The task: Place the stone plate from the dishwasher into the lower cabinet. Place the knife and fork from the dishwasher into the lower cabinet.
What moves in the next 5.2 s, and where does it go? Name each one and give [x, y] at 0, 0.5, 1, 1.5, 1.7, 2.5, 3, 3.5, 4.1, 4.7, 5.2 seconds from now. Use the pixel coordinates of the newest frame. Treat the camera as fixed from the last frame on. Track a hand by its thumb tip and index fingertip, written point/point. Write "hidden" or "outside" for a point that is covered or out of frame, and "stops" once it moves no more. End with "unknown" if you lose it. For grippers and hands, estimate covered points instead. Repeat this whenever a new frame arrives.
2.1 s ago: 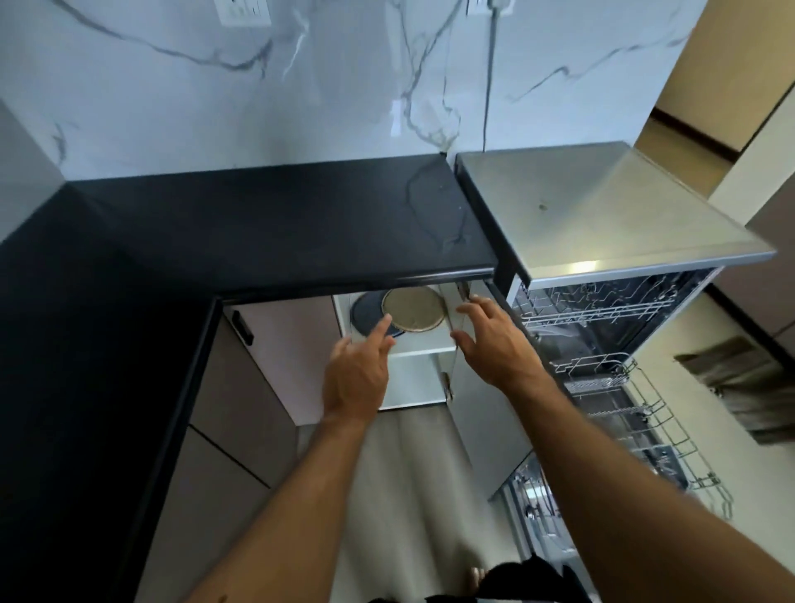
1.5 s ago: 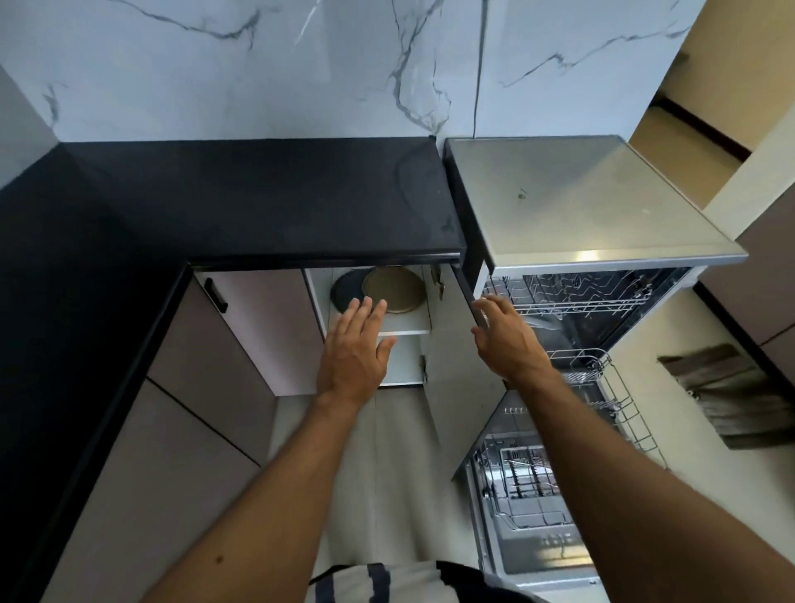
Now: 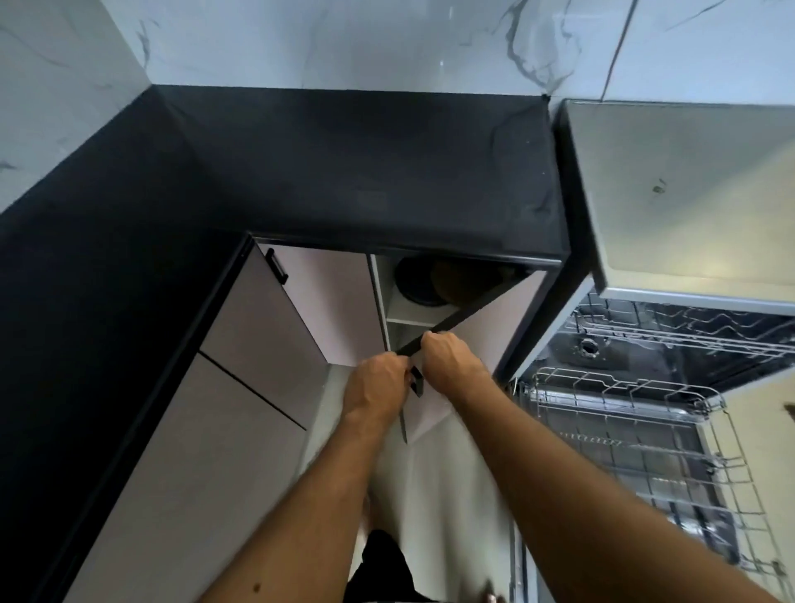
pale pink cabinet door with black handle: [476, 342] [456, 311] [451, 301] [455, 304] [458, 305] [445, 317] stops
left hand: [410, 358]/[405, 364] [384, 310]/[382, 294] [387, 293]/[380, 256] [387, 288]/[389, 256] [383, 283]/[385, 254] [484, 334]/[484, 323] [578, 426]/[591, 407] [543, 447]/[554, 428] [406, 224]/[418, 197] [301, 224]/[315, 197] [329, 273]/[347, 255]
right hand: [424, 365]/[424, 351] [387, 299]/[400, 271] [393, 288]/[405, 254] [394, 281]/[404, 251] [409, 287]/[415, 253] [550, 370]/[554, 323] [695, 489]/[696, 427] [666, 514]/[645, 467] [513, 252]/[503, 214] [394, 238]/[385, 232] [388, 289]/[386, 265]

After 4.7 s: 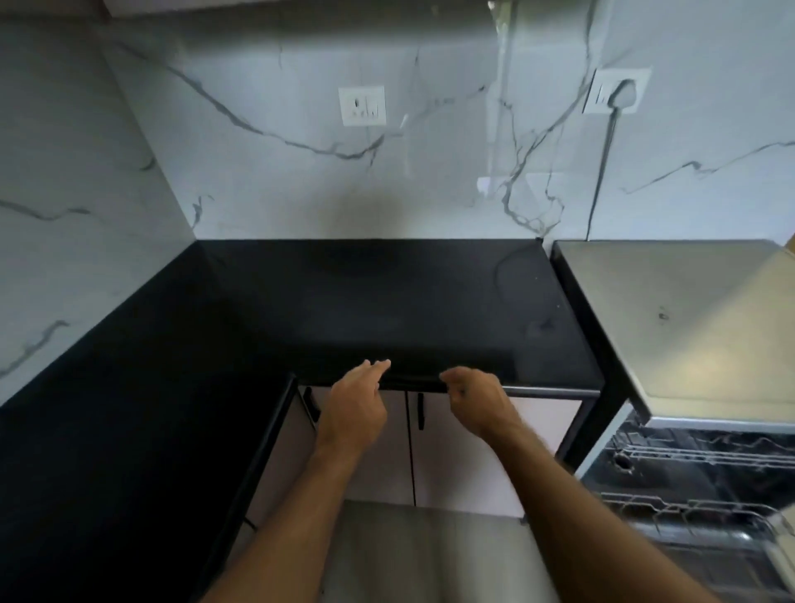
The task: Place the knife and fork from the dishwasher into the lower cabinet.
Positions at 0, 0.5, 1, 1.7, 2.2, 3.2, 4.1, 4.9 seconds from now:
pale pink cabinet door with black handle: [475, 458] [475, 458] [491, 449] [540, 519] [590, 524] [545, 562] stops
left hand: [369, 381]/[380, 354] [377, 416]/[393, 395] [377, 434]/[393, 415] [439, 522]/[469, 491] [553, 563]/[578, 534] outside outside outside
right hand: [453, 388]/[441, 379] [434, 427]/[427, 401] [443, 456]/[430, 438] outside/[562, 592] outside/[692, 596] outside outside outside

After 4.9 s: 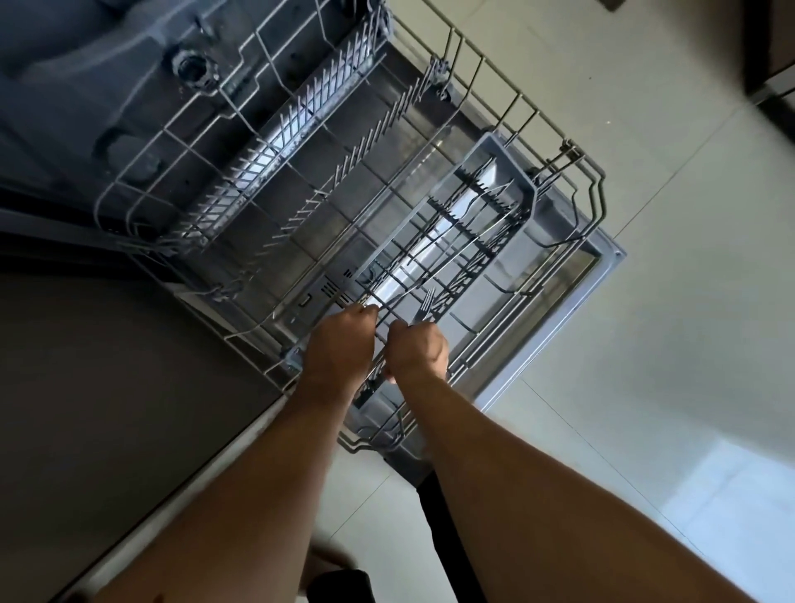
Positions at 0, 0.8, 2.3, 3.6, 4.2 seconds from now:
steel table knife: [370, 305] [213, 381] hidden outside outside
steel fork: [420, 318] [384, 397] hidden outside outside
left hand: [358, 323]/[368, 316] [257, 387]/[271, 411] unknown
right hand: [398, 323]/[389, 340] [389, 341]/[358, 386] unknown

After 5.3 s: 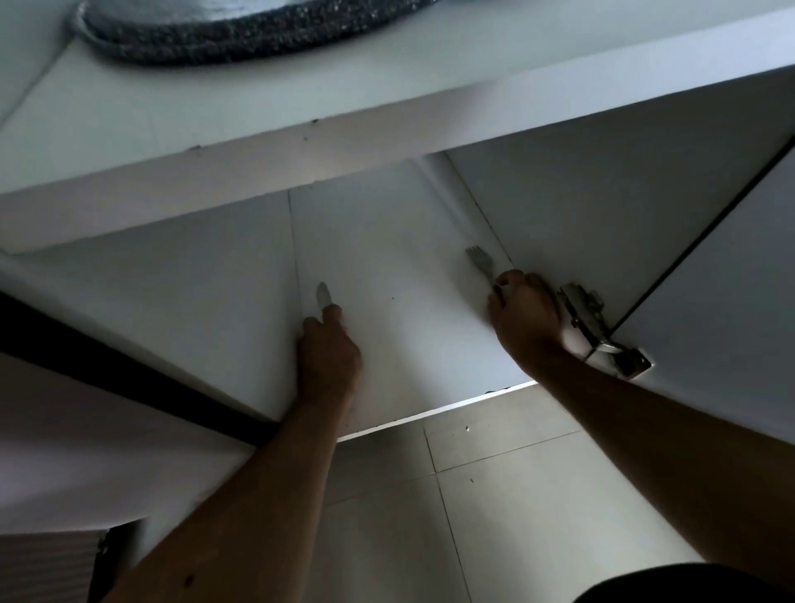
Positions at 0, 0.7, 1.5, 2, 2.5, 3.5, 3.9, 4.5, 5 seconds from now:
steel table knife: [328, 323] [323, 338] stops
steel fork: [494, 283] [510, 298] stops
left hand: [335, 330]/[331, 309] [361, 328]/[364, 306] unknown
right hand: [496, 297]/[500, 287] [482, 312]/[502, 287] unknown

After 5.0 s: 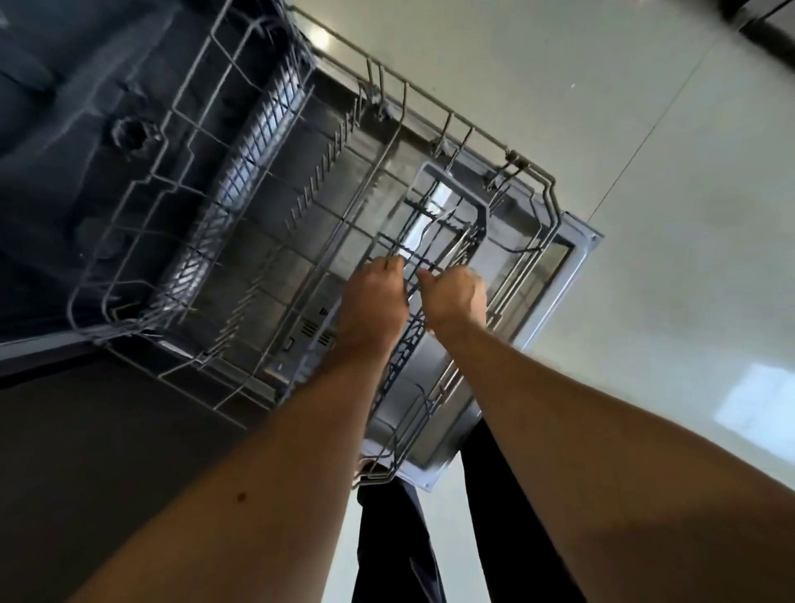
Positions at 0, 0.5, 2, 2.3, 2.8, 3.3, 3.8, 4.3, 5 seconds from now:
steel fork: hidden [409, 262] hidden hidden hidden hidden outside outside outside
steel table knife: hidden [449, 266] hidden hidden hidden outside outside [38, 384] [40, 365]
left hand: [399, 279]/[399, 268] [406, 281]/[402, 286] unknown
right hand: [422, 267]/[427, 291] [432, 289]/[426, 303] unknown

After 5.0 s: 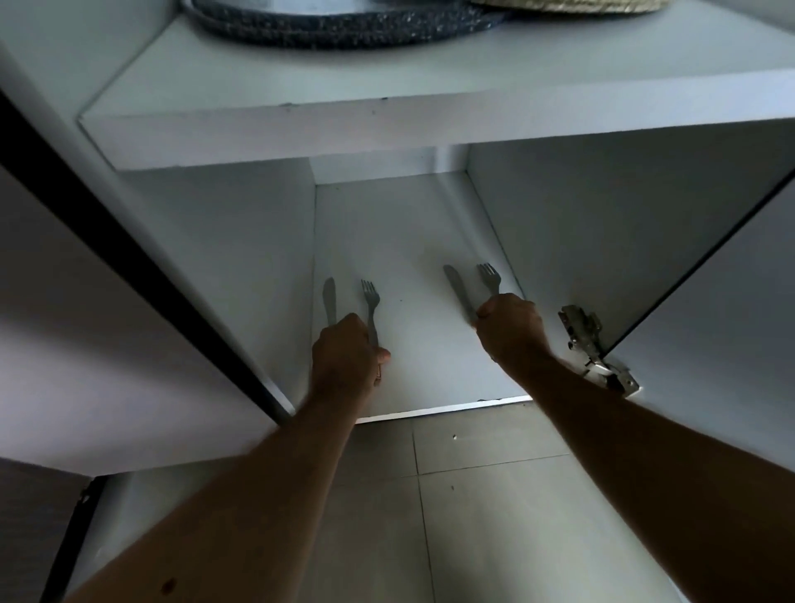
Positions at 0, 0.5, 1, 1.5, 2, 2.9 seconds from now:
steel fork: [373, 327] [356, 319] [353, 315] [330, 280] stops
left hand: [387, 353]/[368, 341] [362, 351]/[365, 348] [362, 346]/[351, 347] [368, 339]/[362, 305] [281, 93]/[364, 24] unknown
right hand: [487, 317]/[485, 321] [476, 321]/[472, 327] [485, 321]/[480, 328] [465, 299]/[474, 283] [685, 136]/[649, 179] unknown

